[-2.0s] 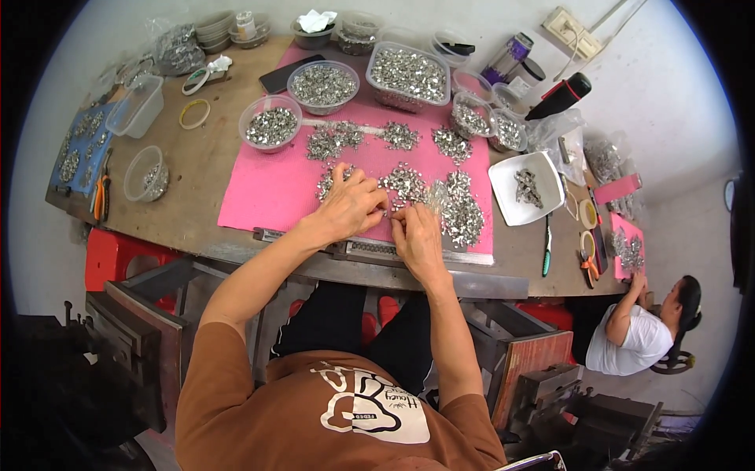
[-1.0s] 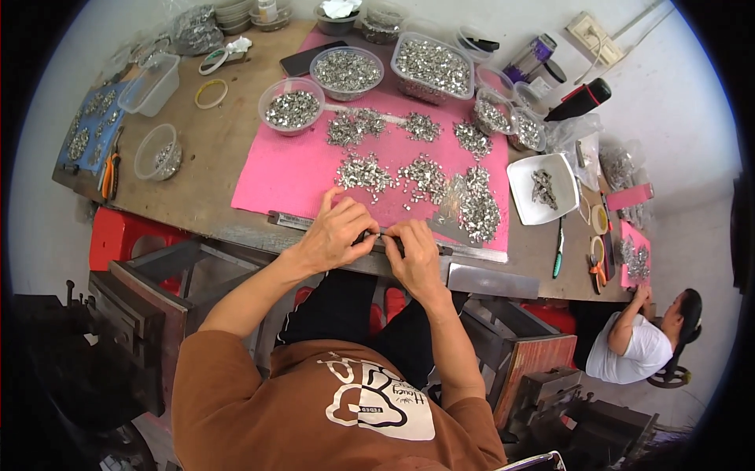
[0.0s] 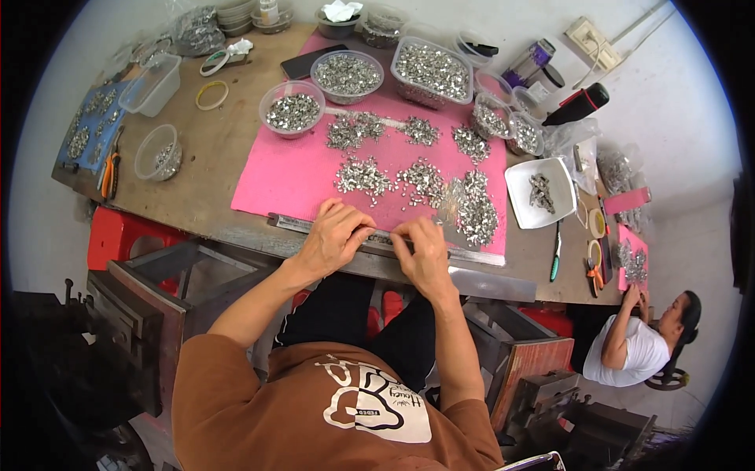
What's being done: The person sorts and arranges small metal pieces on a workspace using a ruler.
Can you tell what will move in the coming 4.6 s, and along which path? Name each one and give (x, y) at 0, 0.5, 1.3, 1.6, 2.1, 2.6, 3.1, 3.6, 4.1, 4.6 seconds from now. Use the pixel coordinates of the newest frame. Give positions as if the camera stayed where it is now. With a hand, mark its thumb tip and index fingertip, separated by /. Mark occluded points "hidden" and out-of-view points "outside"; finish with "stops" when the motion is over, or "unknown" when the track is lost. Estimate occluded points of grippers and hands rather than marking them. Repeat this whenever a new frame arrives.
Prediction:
left hand: (371, 230)/(366, 226) (383, 220)/(384, 203) (393, 209)/(394, 201) (393, 212)/(391, 207) (391, 208)/(389, 203) (385, 226)/(382, 221) (384, 236)/(386, 226) (393, 207)/(393, 204) (393, 208)/(390, 204) (394, 243)/(393, 238)
right hand: (395, 234)/(401, 230) (409, 228)/(413, 211) (419, 220)/(418, 213) (414, 214)/(417, 210) (416, 210)/(417, 206) (415, 224)/(417, 222) (403, 233)/(404, 228) (402, 241)/(404, 238) (401, 218)/(404, 215) (410, 243)/(411, 239)

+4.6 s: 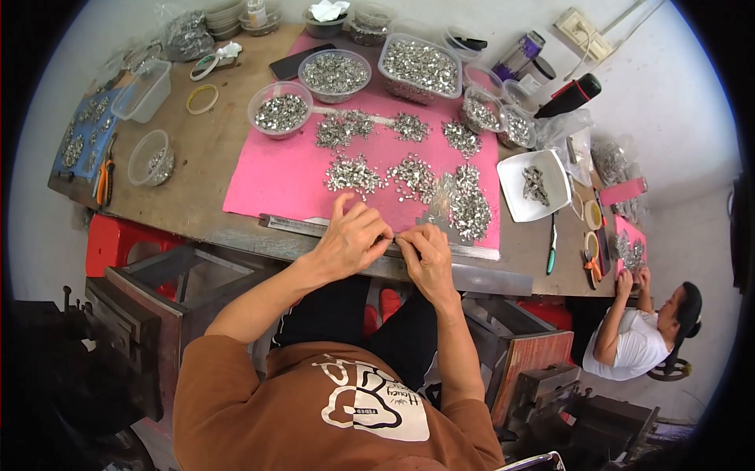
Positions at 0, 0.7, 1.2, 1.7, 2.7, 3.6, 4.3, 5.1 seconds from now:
left hand: (385, 240)/(384, 234) (394, 212)/(400, 188) (391, 215)/(388, 210) (395, 207)/(390, 204) (393, 240)/(393, 235) (387, 237)/(381, 229) stops
right hand: (402, 240)/(402, 235) (409, 219)/(407, 201) (414, 215)/(412, 208) (409, 240)/(411, 238) (417, 231)/(419, 229) (423, 204)/(427, 203) (420, 212)/(426, 211) (412, 243)/(416, 240)

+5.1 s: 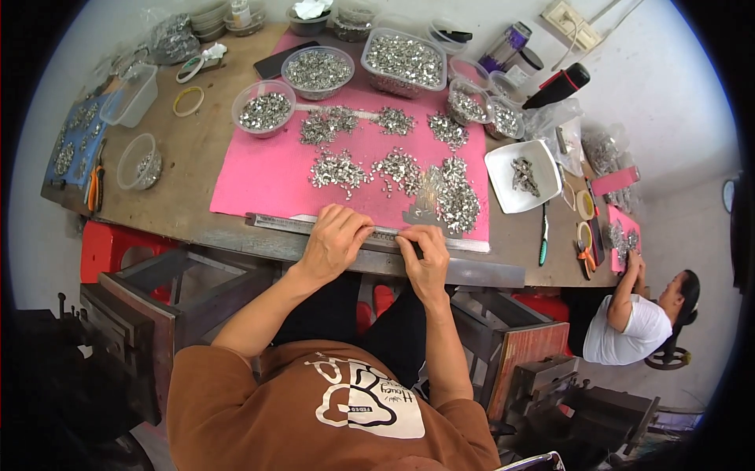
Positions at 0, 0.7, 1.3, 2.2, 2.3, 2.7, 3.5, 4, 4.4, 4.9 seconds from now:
long metal ruler strip: (288, 225) (288, 225) (292, 227) (373, 238) (375, 236) (381, 246) (382, 248) (385, 248) (382, 244) (379, 245)
left hand: (370, 228)/(366, 225) (392, 234)/(392, 227) (303, 228)/(297, 216) (375, 250)/(387, 229) (377, 248)/(391, 228) (376, 254)/(395, 236) (382, 258)/(392, 234) stops
right hand: (400, 238)/(404, 235) (404, 236)/(407, 224) (399, 237)/(404, 225) (428, 252)/(433, 240) (425, 252)/(428, 243) (425, 260)/(422, 258) (462, 149)/(466, 149) (459, 157)/(461, 152) (400, 216)/(400, 213) (405, 217)/(406, 210)

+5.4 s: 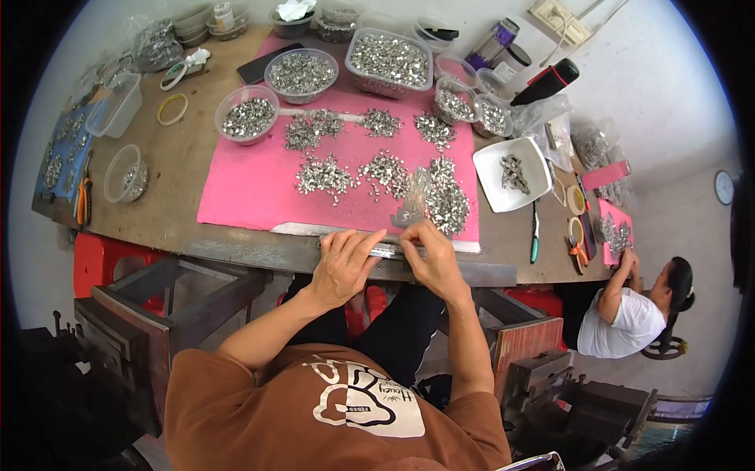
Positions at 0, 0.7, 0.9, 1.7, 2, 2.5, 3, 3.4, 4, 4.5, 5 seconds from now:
left hand: (374, 259)/(382, 229) (376, 261)/(382, 231) (376, 260)/(383, 231) (367, 199)/(374, 186) (366, 135)/(363, 130) (367, 131)/(366, 128) (368, 204)/(364, 203) (367, 214)/(367, 212) (375, 240)/(374, 235) (382, 248)/(381, 244) (380, 248)/(382, 237)
right hand: (403, 244)/(406, 238) (402, 254)/(404, 250) (402, 254)/(404, 249) (418, 198)/(415, 191) (403, 133)/(404, 130) (402, 133)/(408, 132) (390, 222)/(390, 218) (397, 229)/(399, 224) (395, 252)/(397, 247) (414, 248)/(415, 238) (412, 250)/(409, 244)

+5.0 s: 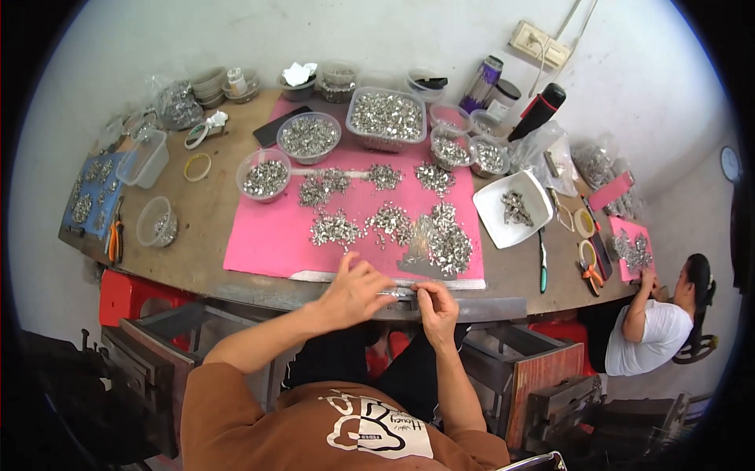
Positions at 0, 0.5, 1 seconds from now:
left hand: (389, 290)/(390, 280) (371, 192)/(368, 188) (382, 263)/(381, 260)
right hand: (420, 290)/(417, 285) (418, 287)/(415, 283) (411, 265)/(415, 262)

